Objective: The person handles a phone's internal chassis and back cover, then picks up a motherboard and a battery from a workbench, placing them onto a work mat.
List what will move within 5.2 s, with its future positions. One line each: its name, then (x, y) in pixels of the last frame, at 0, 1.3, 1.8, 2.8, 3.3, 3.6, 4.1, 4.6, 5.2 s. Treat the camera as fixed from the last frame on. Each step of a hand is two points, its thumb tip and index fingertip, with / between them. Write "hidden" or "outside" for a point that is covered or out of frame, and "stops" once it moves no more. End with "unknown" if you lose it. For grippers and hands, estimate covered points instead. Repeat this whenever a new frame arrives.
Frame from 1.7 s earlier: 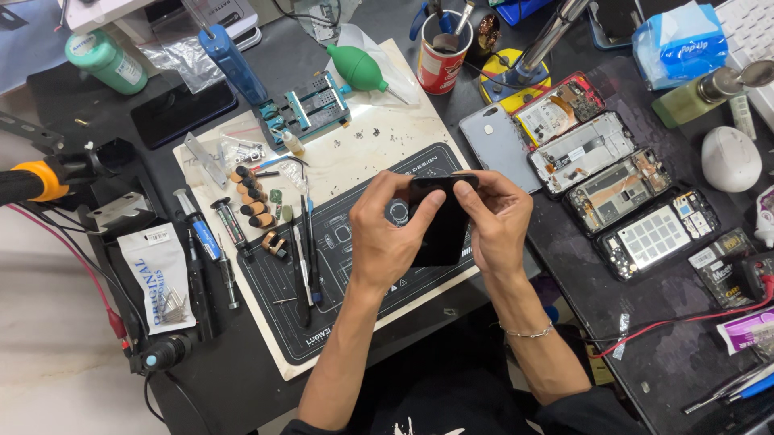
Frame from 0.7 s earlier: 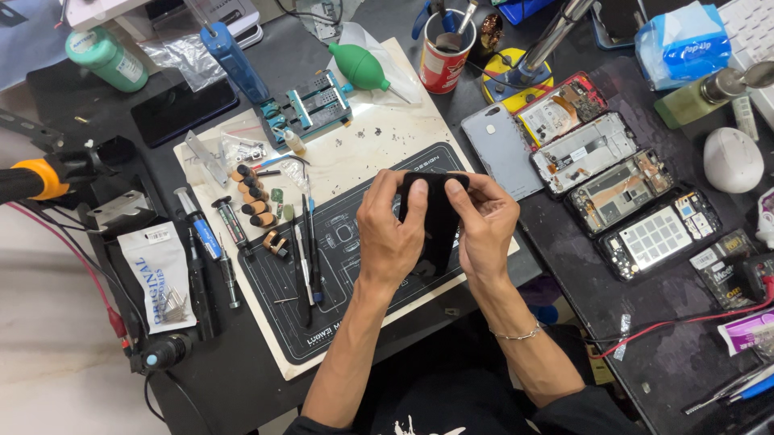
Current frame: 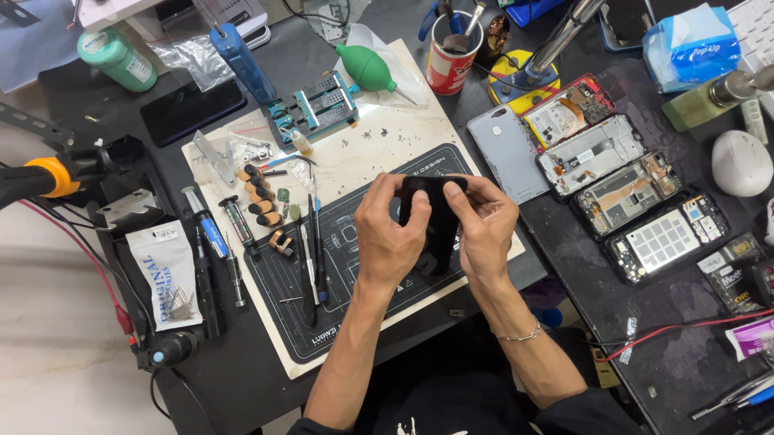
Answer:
left hand: (421, 190)/(415, 191) (417, 187)/(409, 191) (405, 190)/(410, 189) (405, 189)/(412, 192) (407, 187)/(413, 191) (406, 187)/(410, 195) (404, 189)/(410, 192) (407, 188)/(410, 189) (421, 177)/(411, 183)
right hand: (450, 187)/(448, 178) (444, 190)/(443, 181) (440, 193)/(442, 182) (434, 192)/(436, 181) (437, 190)/(437, 181) (436, 192)/(438, 182) (434, 192)/(437, 182) (438, 191)/(438, 182) (444, 187)/(446, 179)

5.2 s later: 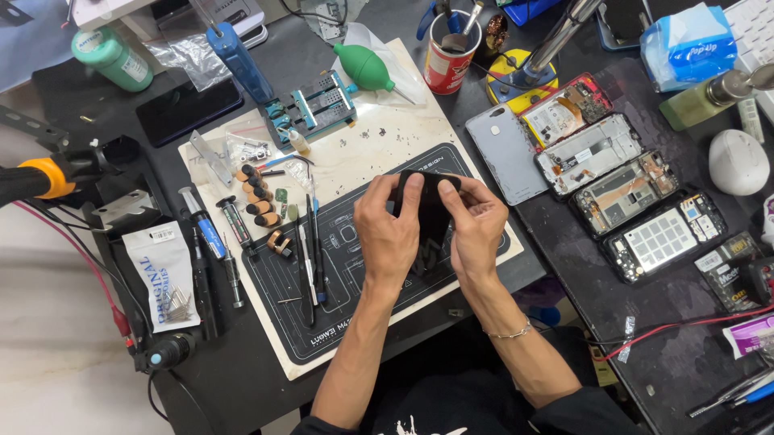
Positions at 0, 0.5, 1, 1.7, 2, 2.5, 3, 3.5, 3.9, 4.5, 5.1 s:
left hand: (420, 176)/(410, 182) (418, 180)/(412, 184) (428, 195)/(413, 187) (431, 196)/(416, 187) (418, 180)/(414, 183) (423, 181)/(410, 184) (428, 194)/(412, 188) (428, 196)/(413, 189) (431, 195)/(416, 189) (431, 198)/(418, 191) (370, 179)/(386, 205)
right hand: (443, 186)/(445, 178) (443, 185)/(443, 177) (445, 185)/(444, 178) (447, 183)/(447, 176) (447, 186)/(447, 178) (444, 188)/(444, 181) (446, 187)/(446, 180) (446, 187)/(447, 179) (448, 189)/(447, 181) (451, 189)/(450, 181) (465, 184)/(465, 177)

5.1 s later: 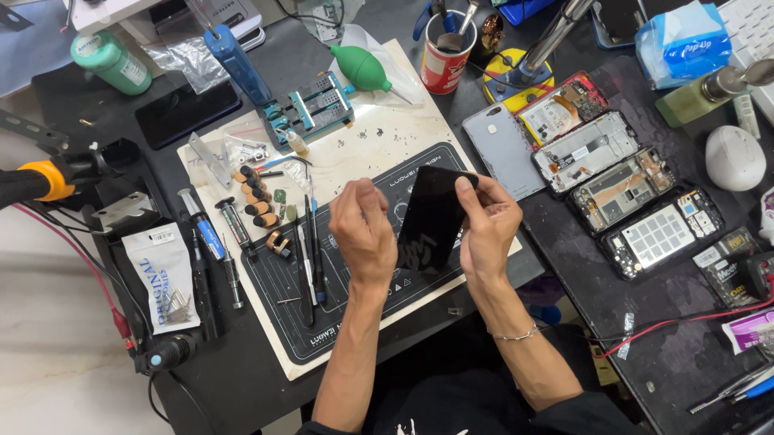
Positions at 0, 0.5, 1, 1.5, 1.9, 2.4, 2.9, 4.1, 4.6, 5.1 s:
left hand: (368, 178)/(384, 204) (428, 186)/(408, 198) (412, 191)/(397, 169) (384, 168)/(383, 177) (426, 195)/(402, 184) (410, 181)/(406, 186) (415, 195)/(405, 194) (411, 196)/(402, 196) (403, 187)/(399, 190) (408, 194)/(401, 192)
right hand: (462, 183)/(463, 175) (446, 193)/(447, 185) (453, 186)/(454, 179) (443, 194)/(444, 186) stops

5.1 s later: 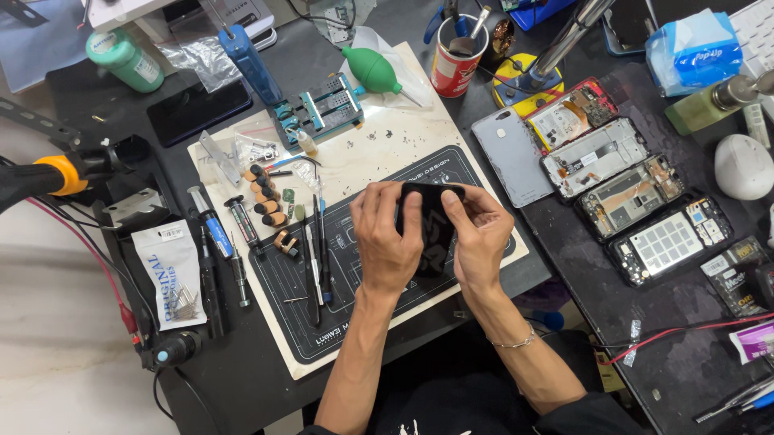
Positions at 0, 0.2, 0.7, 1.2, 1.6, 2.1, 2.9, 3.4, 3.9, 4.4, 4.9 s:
left hand: (416, 193)/(409, 192) (406, 182)/(402, 196) (423, 203)/(407, 197) (422, 197)/(409, 197) (417, 207)/(409, 201) (415, 204)/(410, 202) (414, 208)/(412, 205) (416, 199)/(412, 202) (424, 193)/(409, 200) (425, 195)/(409, 202) (399, 189)/(396, 178)

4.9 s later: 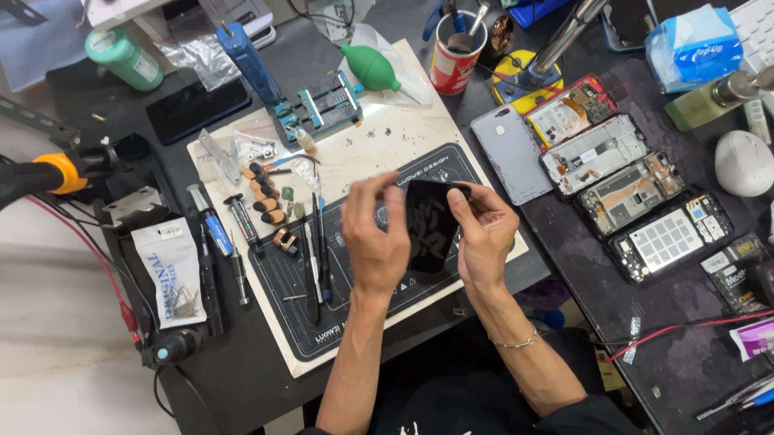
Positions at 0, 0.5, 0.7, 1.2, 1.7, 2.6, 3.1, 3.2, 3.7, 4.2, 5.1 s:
phone chassis with black screen and silver back: (433, 226) (426, 232) (429, 231) (422, 235) (422, 233) (426, 227) (412, 209) (414, 212) (424, 224) (420, 217) (424, 212)
left hand: (398, 188)/(395, 178) (412, 188)/(403, 203) (421, 196)/(409, 187) (372, 174)/(386, 191) (405, 181)/(393, 203) (380, 209)/(402, 228) (389, 220)/(391, 224) (392, 221)/(393, 226) (405, 229)/(402, 231) (404, 208)/(396, 208) (411, 201)/(393, 204)
right hand: (454, 194)/(454, 185) (442, 199)/(444, 191) (445, 197)/(447, 188) (441, 204)/(443, 195) (440, 201)/(440, 193) (434, 271)/(419, 276) (433, 282)/(436, 235) (457, 223)/(475, 176) (438, 226)/(436, 215) (436, 219)/(439, 204) (440, 211)/(455, 161)

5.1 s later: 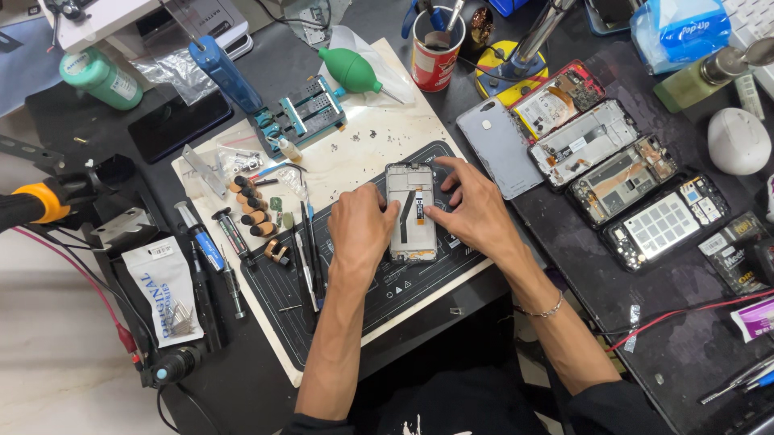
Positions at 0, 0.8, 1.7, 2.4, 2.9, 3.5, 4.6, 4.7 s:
left hand: (396, 204)/(379, 208) (397, 221)/(395, 190) (398, 224)/(394, 183) (400, 227)/(400, 188) (386, 211)/(405, 183) (366, 226)/(366, 219) (361, 212)/(376, 172) (363, 215)/(384, 184)
right hand: (427, 212)/(438, 160) (425, 216)/(424, 177) (426, 216)/(427, 177) (430, 213)/(429, 180) (438, 216)/(438, 184) (457, 195)/(456, 202) (464, 197)/(462, 189) (464, 197)/(463, 189)

